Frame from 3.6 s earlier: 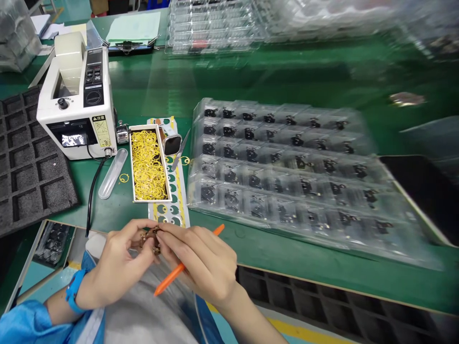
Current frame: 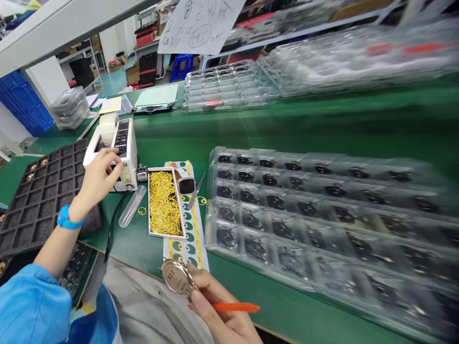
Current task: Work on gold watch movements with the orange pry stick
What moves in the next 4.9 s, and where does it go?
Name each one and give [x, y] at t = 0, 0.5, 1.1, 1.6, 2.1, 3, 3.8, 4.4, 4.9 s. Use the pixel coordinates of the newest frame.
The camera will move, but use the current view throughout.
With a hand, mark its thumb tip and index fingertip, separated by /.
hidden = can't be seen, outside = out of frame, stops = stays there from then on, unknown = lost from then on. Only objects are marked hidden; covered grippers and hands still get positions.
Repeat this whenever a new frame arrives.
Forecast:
orange pry stick: [226, 307] [217, 290] [206, 290] [208, 286] [195, 282] [188, 148] [252, 290] [223, 312] [193, 316]
gold watch case: [177, 278] [187, 275] [170, 272] [170, 270] [165, 270] hidden [191, 155] stops
gold watch case: [30, 178] [30, 178] [30, 178] [30, 178] [30, 178] [30, 178] [63, 176] [159, 251] [158, 256]
piece of clear tape: hidden [186, 292] [174, 286] [175, 290] hidden hidden hidden hidden hidden
left hand: [121, 168]/[119, 172] [182, 276]/[170, 293] [174, 277]/[165, 291] [156, 256]/[148, 266] [193, 306]/[197, 281] [66, 211]/[71, 208] [63, 172]/[62, 174] [155, 249]/[166, 239] [157, 250]/[167, 242]
right hand: [194, 290]/[183, 303] [198, 280]/[189, 295] [189, 282]/[183, 299] [192, 278]/[190, 299] [186, 277]/[181, 286] [169, 149]/[174, 158] [237, 278]/[210, 287] [192, 291]/[181, 282] [191, 307]/[169, 303]

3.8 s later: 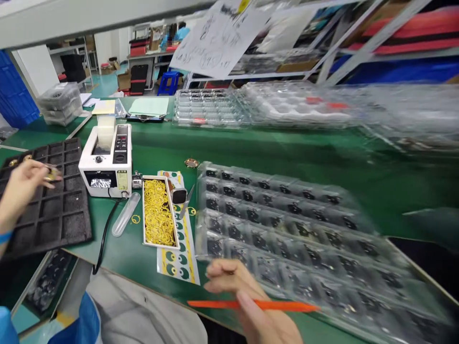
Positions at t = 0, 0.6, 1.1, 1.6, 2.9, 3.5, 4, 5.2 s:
orange pry stick: [252, 306] [225, 330] [195, 336] [217, 324] outside [187, 296] [183, 251] [203, 307]
gold watch case: [52, 175] [162, 262] [166, 267] [171, 265] [156, 270] [162, 273] [144, 254] [176, 268]
left hand: [53, 170]/[52, 172] [155, 262]/[165, 250] [159, 264]/[168, 254] [164, 267]/[168, 248] [170, 271]/[161, 268] [161, 286]/[174, 262] [144, 258]/[143, 240] [187, 291]/[185, 290]
right hand: [240, 295]/[209, 301] [192, 306]/[184, 299] [194, 326]/[170, 321] [193, 299]/[184, 289] [188, 303]/[174, 298] [174, 275]/[168, 283] [186, 246]/[173, 241] [194, 286]/[184, 295]

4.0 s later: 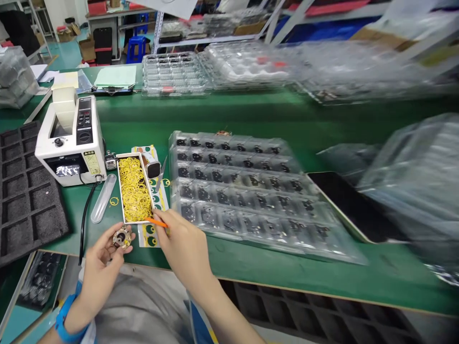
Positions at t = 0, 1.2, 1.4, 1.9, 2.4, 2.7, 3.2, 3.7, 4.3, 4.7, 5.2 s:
orange pry stick: [159, 224] [179, 270] [183, 273] [184, 266] [172, 249] [171, 248] [164, 250] [157, 247] [166, 273] stops
gold watch case: [122, 238] [151, 242] [142, 240] [139, 246] [138, 247] [138, 247] [137, 246] [133, 242] [135, 244] [135, 251] [137, 250]
small black watch component: hidden hidden hidden [150, 252] [139, 249] [138, 249] [136, 248] hidden hidden hidden hidden
left hand: [124, 241]/[122, 223] [165, 260]/[163, 260] [159, 256]/[155, 258] [141, 253]/[142, 226] [142, 254]/[146, 232] [143, 254]/[146, 232] [145, 249]/[144, 233] [142, 241]/[139, 233] [140, 242]/[135, 246] [142, 245]/[136, 233] [141, 251]/[145, 239]
right hand: [160, 218]/[149, 216] [170, 255]/[163, 265] [157, 254]/[150, 258] [156, 249]/[152, 260] [143, 245]/[144, 256] [144, 244]/[145, 256] [142, 241]/[143, 253] [141, 240]/[143, 246] [145, 251]/[141, 253] [147, 249]/[139, 249] [147, 248]/[140, 249]

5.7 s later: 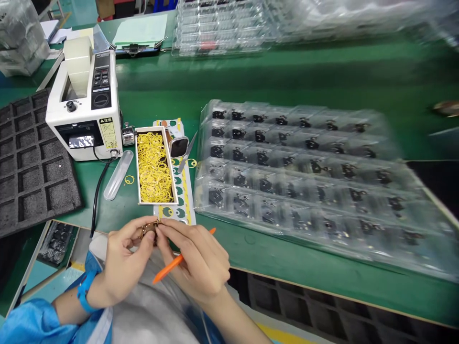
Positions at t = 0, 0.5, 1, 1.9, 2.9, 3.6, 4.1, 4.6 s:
orange pry stick: [182, 257] [182, 260] [190, 274] [197, 282] [192, 251] [203, 248] [211, 246] [215, 259]
gold watch case: [151, 230] [152, 232] [156, 238] [144, 247] [157, 241] [180, 247] [198, 251] [210, 277]
piece of clear tape: hidden hidden hidden hidden [79, 143] [76, 141] [161, 196] [186, 266]
left hand: [154, 232]/[160, 220] [154, 233]/[162, 221] [156, 242]/[168, 230] [172, 250]/[150, 244] [149, 236]/[171, 227] [77, 135]/[82, 146] [152, 188]/[139, 212] [200, 259]/[176, 272]
right hand: [162, 228]/[157, 230] [164, 232]/[158, 233] [167, 238]/[157, 239] [166, 245]/[158, 252] [164, 235]/[166, 257] unknown

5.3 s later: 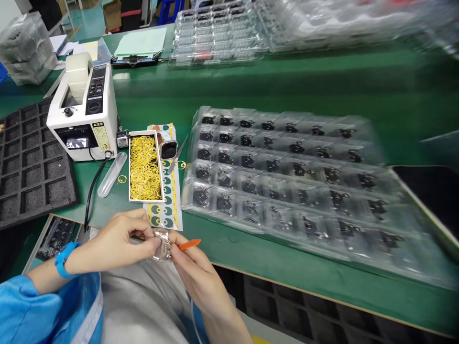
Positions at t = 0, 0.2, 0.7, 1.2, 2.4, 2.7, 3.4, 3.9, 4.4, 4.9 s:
orange pry stick: [184, 247] [188, 245] [171, 246] [160, 118] [175, 209] [180, 239] [171, 272] [181, 265] [161, 266] [215, 276]
gold watch case: [160, 246] [161, 245] [137, 249] [140, 127] [158, 108] stops
gold watch case: outside outside outside outside [53, 179] [112, 202] [140, 213] [145, 216] [141, 217] [136, 224]
left hand: [158, 239]/[149, 255] [144, 225]/[134, 233] [164, 280]/[176, 248] [69, 212]/[77, 213] [58, 166]/[62, 169] [115, 202]/[120, 193] [144, 216]/[147, 200] [150, 218]/[151, 201] [147, 218]/[151, 203] [155, 224]/[147, 221]
right hand: [172, 243]/[160, 256] [175, 242]/[160, 254] [161, 250]/[139, 244] [147, 123]/[158, 137] unknown

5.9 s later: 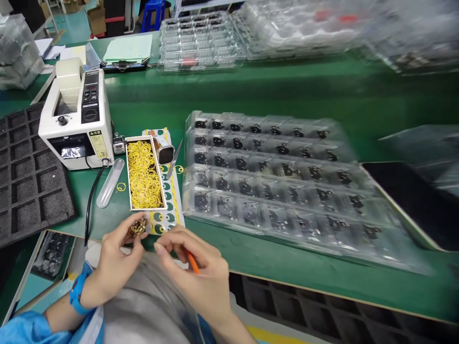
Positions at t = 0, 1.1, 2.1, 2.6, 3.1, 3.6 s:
orange pry stick: [192, 262] [176, 213] [332, 223] [234, 273] [199, 286] [200, 250]
gold watch case: [138, 226] [129, 226] [125, 221] [159, 236] [155, 238] [155, 238]
small black watch component: hidden hidden [303, 214] [191, 249] [162, 256] [156, 242]
left hand: [139, 239]/[146, 215] [131, 236]/[134, 212] [125, 222]/[126, 207] [172, 255]/[172, 251] [163, 245]/[157, 261] [152, 247]/[158, 218]
right hand: [157, 240]/[157, 253] [158, 209]/[158, 210] [306, 214]/[302, 217] [194, 249]/[198, 233] [178, 260]/[155, 260] [163, 240]/[161, 249]

